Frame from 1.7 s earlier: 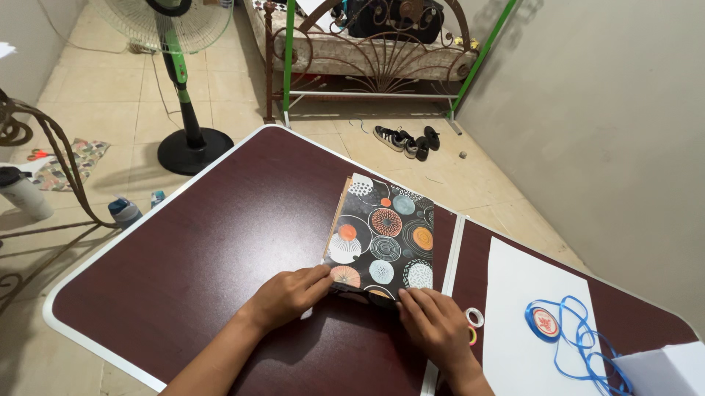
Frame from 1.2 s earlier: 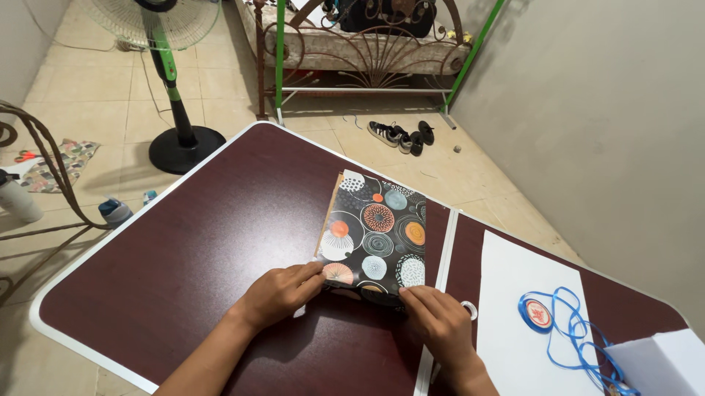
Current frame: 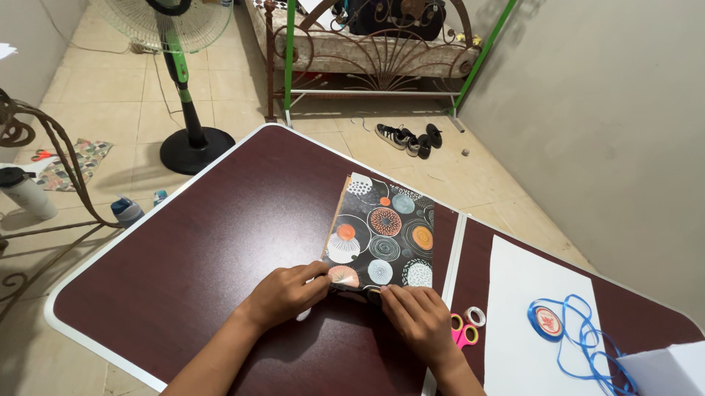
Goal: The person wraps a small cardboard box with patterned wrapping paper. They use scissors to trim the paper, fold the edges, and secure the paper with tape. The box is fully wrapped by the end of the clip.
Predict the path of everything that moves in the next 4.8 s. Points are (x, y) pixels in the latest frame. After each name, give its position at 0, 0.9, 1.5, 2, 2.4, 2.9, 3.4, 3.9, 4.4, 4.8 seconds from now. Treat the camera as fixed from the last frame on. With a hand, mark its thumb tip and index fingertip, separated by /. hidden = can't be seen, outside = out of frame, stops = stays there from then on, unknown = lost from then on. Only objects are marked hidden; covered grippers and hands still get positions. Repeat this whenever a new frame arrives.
left hand: (327, 286)/(323, 281) (323, 285)/(329, 275) (324, 287)/(328, 274) (357, 297)/(376, 279) (355, 294)/(368, 281) (345, 288)/(352, 274) (344, 271)/(345, 265) (339, 264)/(345, 242) (339, 266)/(344, 244) (339, 268)/(343, 248)
right hand: (383, 298)/(385, 288) (381, 299)/(382, 286) (382, 300)/(384, 288) (390, 303)/(388, 288) (396, 307)/(410, 273) (396, 303)/(402, 273) (403, 289)/(402, 262) (416, 282)/(419, 252) (411, 278)/(427, 245) (402, 269)/(418, 241)

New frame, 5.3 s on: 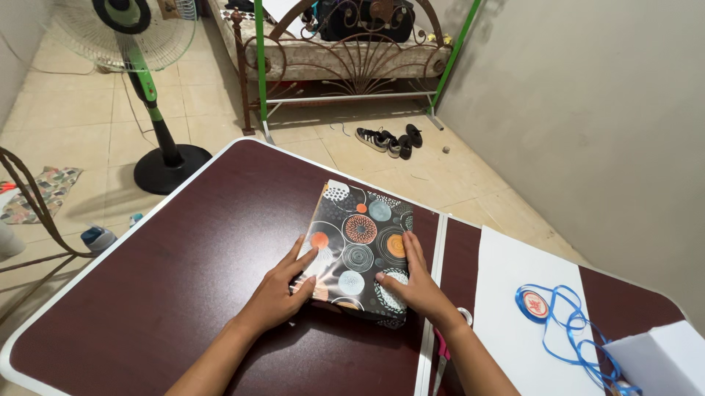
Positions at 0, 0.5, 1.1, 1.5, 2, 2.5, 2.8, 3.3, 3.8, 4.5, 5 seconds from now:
left hand: (314, 281)/(316, 248) (314, 281)/(315, 246) (313, 283)/(314, 247) (314, 281)/(315, 246) (321, 282)/(313, 248) (329, 306)/(331, 272) (328, 314)/(335, 287) (327, 306)/(333, 289) (323, 279)/(314, 252) (330, 232)/(328, 215) (329, 234)/(327, 220)
right hand: (377, 274)/(406, 232) (408, 244)/(399, 246) (407, 241)/(413, 219) (394, 226)/(406, 204) (355, 271)/(356, 247) (337, 317)/(339, 267) (339, 315)/(337, 268) (341, 316)/(350, 266) (348, 320)/(352, 269) (346, 322)/(352, 272) (348, 315)/(347, 275)

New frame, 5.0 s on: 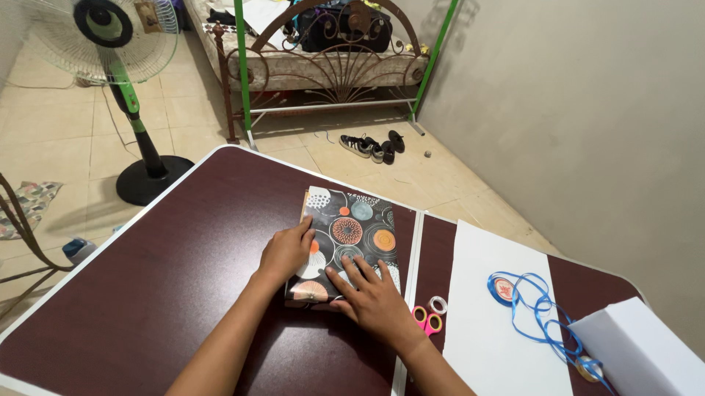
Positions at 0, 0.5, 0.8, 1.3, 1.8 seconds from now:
left hand: (311, 231)/(310, 218) (349, 302)/(362, 259) (343, 300)/(355, 259) (345, 300)/(350, 280) (346, 301)/(350, 294)
right hand: (331, 305)/(328, 268) (341, 304)/(353, 260) (336, 307)/(356, 262) (433, 295)/(442, 287) (429, 294)/(441, 290)

